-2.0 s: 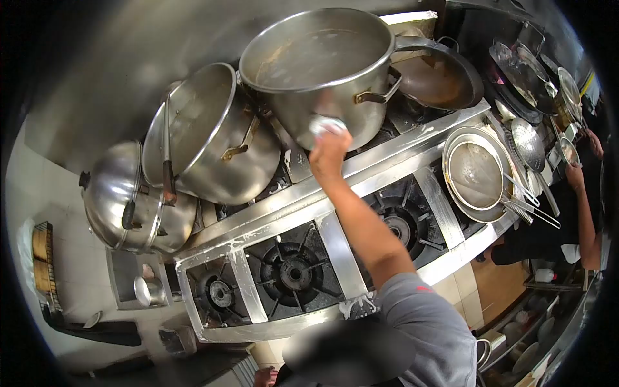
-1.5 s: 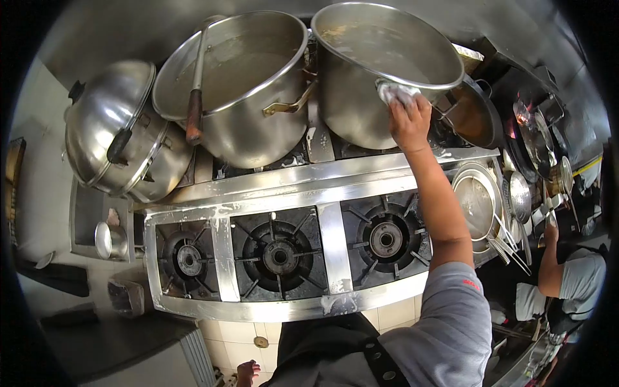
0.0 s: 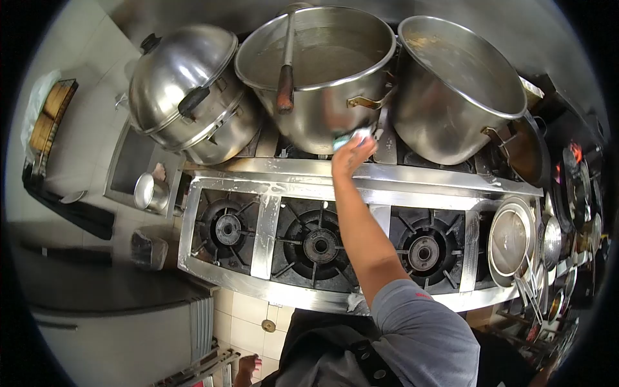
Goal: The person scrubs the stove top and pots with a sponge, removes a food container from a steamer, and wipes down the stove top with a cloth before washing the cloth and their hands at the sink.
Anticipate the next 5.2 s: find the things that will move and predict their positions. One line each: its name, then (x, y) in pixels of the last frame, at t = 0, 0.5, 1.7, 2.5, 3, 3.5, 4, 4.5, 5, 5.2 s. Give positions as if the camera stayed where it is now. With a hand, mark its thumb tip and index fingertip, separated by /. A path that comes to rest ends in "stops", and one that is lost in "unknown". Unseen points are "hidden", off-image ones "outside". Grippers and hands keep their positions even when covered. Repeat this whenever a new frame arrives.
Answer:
blue-green sponge: (352, 138) (330, 143) (298, 143) (341, 127) (352, 124) (474, 141) (488, 170) (368, 172) (321, 171) (241, 167)
left hand: (257, 353)/(260, 356) (209, 317)/(211, 320) (190, 300)/(192, 304) (193, 302)/(196, 306) (203, 303)/(205, 307) (211, 302)/(213, 306) (217, 304)/(219, 308) (228, 315)/(230, 319) (236, 352)/(237, 356) (221, 345)/(224, 348)
right hand: (361, 136)/(365, 137) (338, 137)/(344, 140) (302, 137)/(319, 141) (349, 128)/(361, 127) (334, 127)/(359, 126) (457, 140)/(473, 140) (485, 172)/(490, 170) (368, 180)/(368, 178) (311, 177)/(312, 176) (241, 177)/(243, 174)

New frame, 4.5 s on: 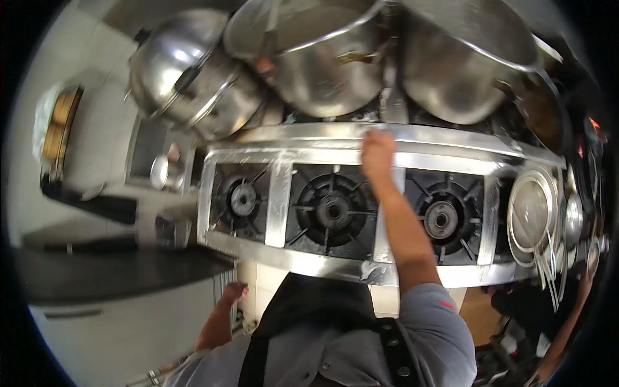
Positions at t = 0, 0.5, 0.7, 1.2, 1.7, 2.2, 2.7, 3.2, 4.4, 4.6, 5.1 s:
blue-green sponge: (375, 133) (329, 133) (251, 136) (243, 142) (256, 125) (265, 132) (243, 156) (145, 176) (130, 137) (127, 127) (133, 112)
small steel saucepan: (166, 172) (166, 172) (166, 172) (166, 172) (166, 172) (166, 172) (166, 172) (166, 172) (131, 137) (127, 126) (134, 111)
pale pink cloth: (174, 152) (174, 152) (174, 152) (174, 152) (174, 152) (174, 152) (174, 152) (174, 152) (169, 159) (177, 145) (193, 98)
left hand: (244, 285)/(246, 289) (254, 323)/(255, 327) (240, 317)/(243, 319) (208, 313)/(211, 316) (207, 308)/(209, 311) (219, 309)/(222, 312) (198, 285)/(201, 285) (154, 203)/(157, 202) (125, 146)/(127, 147) (124, 134)/(127, 134) (129, 118)/(131, 119)
right hand: (376, 140)/(376, 138) (316, 141)/(318, 139) (248, 146)/(250, 144) (237, 151)/(239, 150) (251, 138)/(255, 131) (261, 138)/(264, 135) (237, 158)/(241, 157) (143, 180)/(142, 175) (157, 167)/(160, 153) (164, 147)/(167, 142) (176, 103)/(180, 98)

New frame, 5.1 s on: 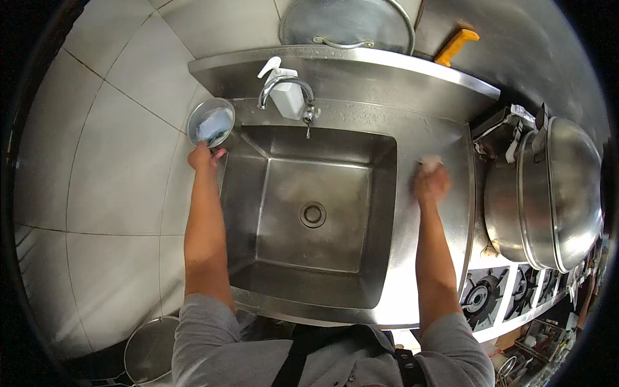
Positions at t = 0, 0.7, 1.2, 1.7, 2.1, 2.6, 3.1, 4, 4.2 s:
blue-green sponge: (214, 125) (219, 110) stops
small steel saucepan: (213, 124) (220, 110) stops
pale pink cloth: (429, 164) (335, 172) (267, 147) (268, 166) (267, 152) (262, 146) (327, 223) (337, 251) (343, 245)
chrome faucet handle: (309, 130) (320, 118) stops
left hand: (204, 141)/(209, 143) (309, 123)/(324, 124) (258, 137)/(269, 135) (262, 155)/(265, 148) (270, 162)/(267, 150) (255, 141)/(258, 132) (332, 241)/(334, 206) (339, 264)/(339, 257) (339, 191)/(339, 190)
right hand: (421, 169)/(436, 166) (338, 166)/(340, 163) (269, 150)/(276, 140) (266, 151)/(274, 142) (262, 138)/(261, 134) (267, 146)/(271, 136) (319, 228)/(312, 222) (343, 255)/(344, 251) (350, 259)/(355, 251)

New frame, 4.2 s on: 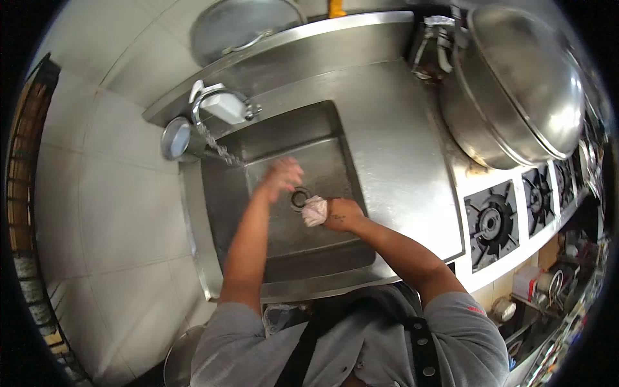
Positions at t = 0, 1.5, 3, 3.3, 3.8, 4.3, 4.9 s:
pale pink cloth: (314, 211) (510, 296) (493, 274) (521, 257) (473, 290) (501, 250) (453, 202)
chrome faucet handle: (256, 109) (252, 121) hidden hidden hidden hidden hidden
left hand: (290, 164)/(294, 164) (253, 130)/(245, 122) (359, 313)/(349, 312) (395, 303)/(389, 303) (434, 327)/(427, 327) (439, 343)/(433, 342) (446, 346)/(440, 348)
right hand: (325, 221)/(328, 212) (502, 299)/(512, 302) (502, 274)/(505, 262) (515, 267)/(524, 256) (484, 285)/(481, 281) (504, 252)/(506, 245) (457, 213)/(453, 206)

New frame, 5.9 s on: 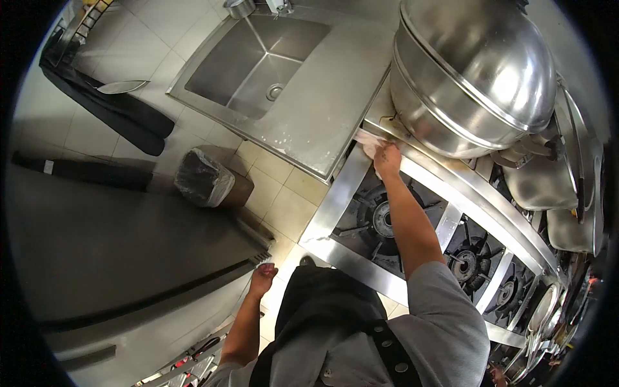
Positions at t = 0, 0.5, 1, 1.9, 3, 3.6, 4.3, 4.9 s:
pale pink cloth: (370, 143) (329, 130) (307, 151) (514, 222) (541, 217) (544, 213) (519, 226) (374, 148)
left hand: (276, 271)/(273, 267) (259, 220)/(259, 214) (250, 182)/(252, 180) (262, 272)/(261, 274) (295, 303)/(292, 301) (293, 293)/(291, 291) (278, 287)/(276, 285) (250, 266)/(250, 265)
right hand: (381, 148)/(383, 146) (311, 144)/(316, 134) (311, 172)/(309, 161) (519, 226)/(519, 219) (535, 227)/(538, 221) (538, 221)/(541, 213) (510, 223)/(520, 224) (362, 139)/(362, 141)

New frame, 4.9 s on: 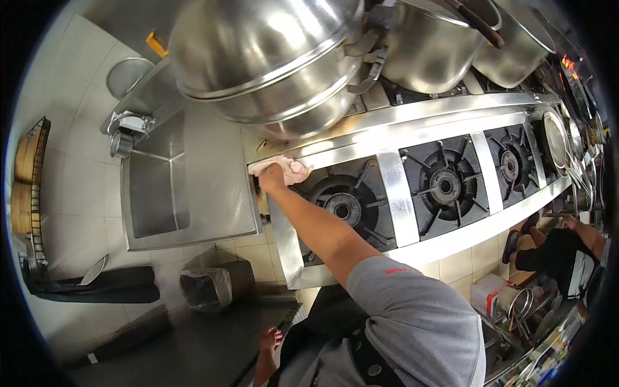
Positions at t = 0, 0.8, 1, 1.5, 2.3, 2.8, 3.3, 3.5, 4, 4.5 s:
pale pink cloth: (285, 169) (281, 156) (369, 139) (392, 191) (402, 158) (469, 182) (422, 174) (396, 198) (522, 211) (487, 236)
left hand: (275, 329)/(277, 328) (269, 319)/(271, 317) (276, 320)/(277, 318) (305, 311)/(308, 309) (358, 352)/(356, 350) (354, 353)/(357, 353) (361, 369)/(361, 368) (361, 376)/(361, 375) (356, 365)/(355, 363) (361, 362)/(360, 359)
right hand: (270, 171)/(273, 172) (294, 151)/(297, 151) (361, 147)/(368, 145) (394, 198)/(391, 190) (400, 164)/(397, 157) (485, 170)/(485, 167) (433, 165)/(434, 153) (400, 217)/(400, 199) (518, 220)/(522, 213) (489, 244)/(490, 235)

